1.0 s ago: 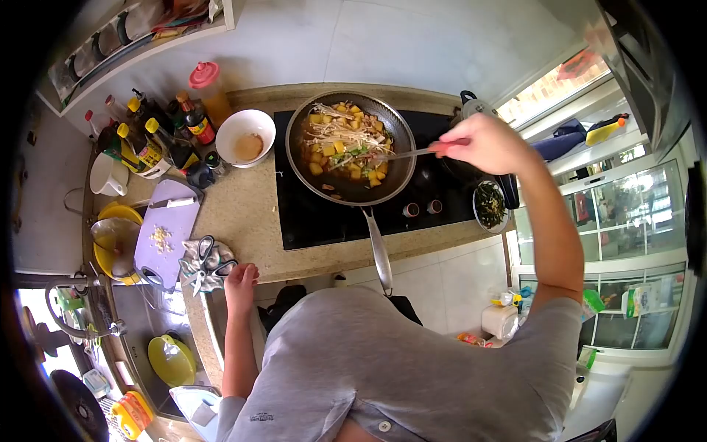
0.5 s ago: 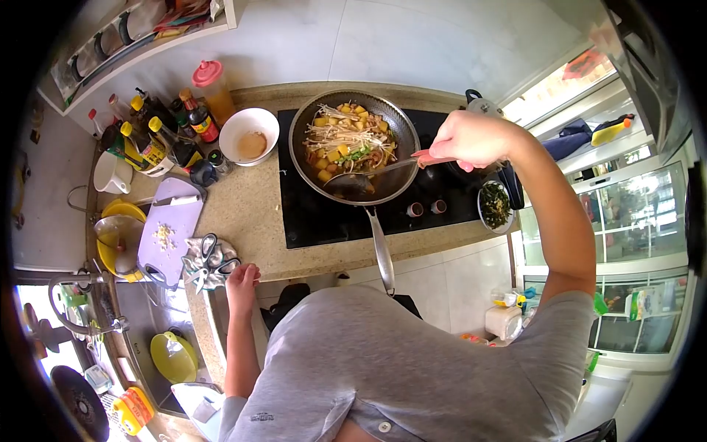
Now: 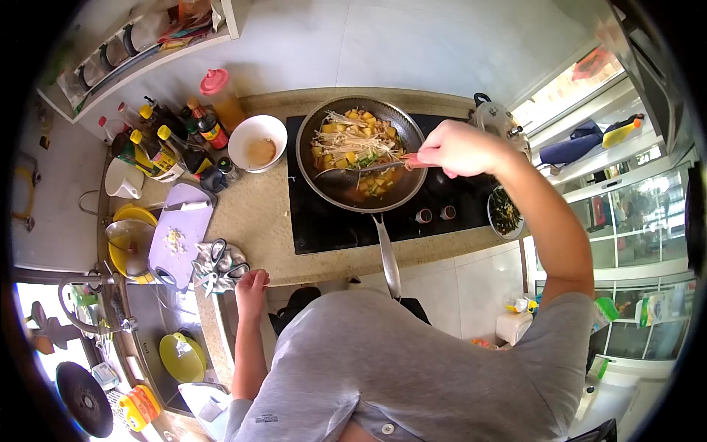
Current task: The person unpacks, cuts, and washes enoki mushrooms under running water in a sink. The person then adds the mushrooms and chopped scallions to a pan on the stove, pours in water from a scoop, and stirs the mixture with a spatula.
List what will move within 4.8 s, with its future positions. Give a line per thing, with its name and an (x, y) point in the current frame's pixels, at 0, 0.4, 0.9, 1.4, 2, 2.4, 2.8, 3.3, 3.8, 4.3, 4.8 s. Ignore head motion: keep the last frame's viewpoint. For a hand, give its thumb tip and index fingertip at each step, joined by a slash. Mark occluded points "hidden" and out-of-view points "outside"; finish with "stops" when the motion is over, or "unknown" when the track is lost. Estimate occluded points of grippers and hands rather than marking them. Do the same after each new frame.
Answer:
metal spatula with red handle: (378, 167) (381, 146) (401, 159) (428, 166) (401, 204) (402, 201) (399, 201) (416, 195) (458, 208) (492, 356) (456, 159)
bunch of enoki mushrooms: (353, 141) (361, 153) (362, 154) (367, 155) (355, 146) stops
left hand: (261, 271)/(265, 273) (264, 266)/(267, 268) (271, 267)/(275, 270) (277, 274)/(281, 277) (275, 278)/(279, 280) (274, 276)/(277, 279) (270, 273)/(274, 276) (277, 264)/(280, 267) (361, 268)/(358, 266) (304, 279)/(301, 280) (296, 277)/(295, 278)
right hand: (420, 157)/(426, 167) (416, 166)/(407, 150) (423, 183)/(421, 168) (451, 196)/(450, 183) (446, 229)/(438, 225) (442, 223)/(435, 217) (438, 224)/(433, 216) (473, 224)/(466, 234) (555, 246)/(543, 254) (644, 293)/(637, 280) (542, 207)/(532, 195)

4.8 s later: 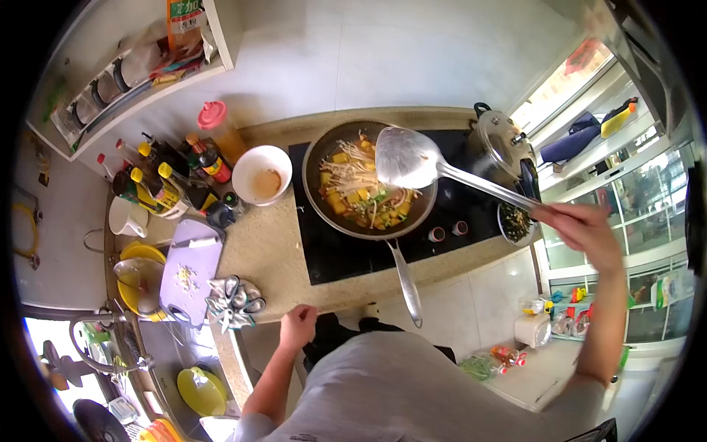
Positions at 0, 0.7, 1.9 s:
metal spatula with red handle: (470, 180) (429, 215) (423, 201)
left hand: (314, 309)/(313, 310) (295, 320)/(296, 324) (297, 312)/(299, 315)
right hand: (558, 220)/(547, 209) (462, 249)/(455, 228) (457, 224)/(450, 209)

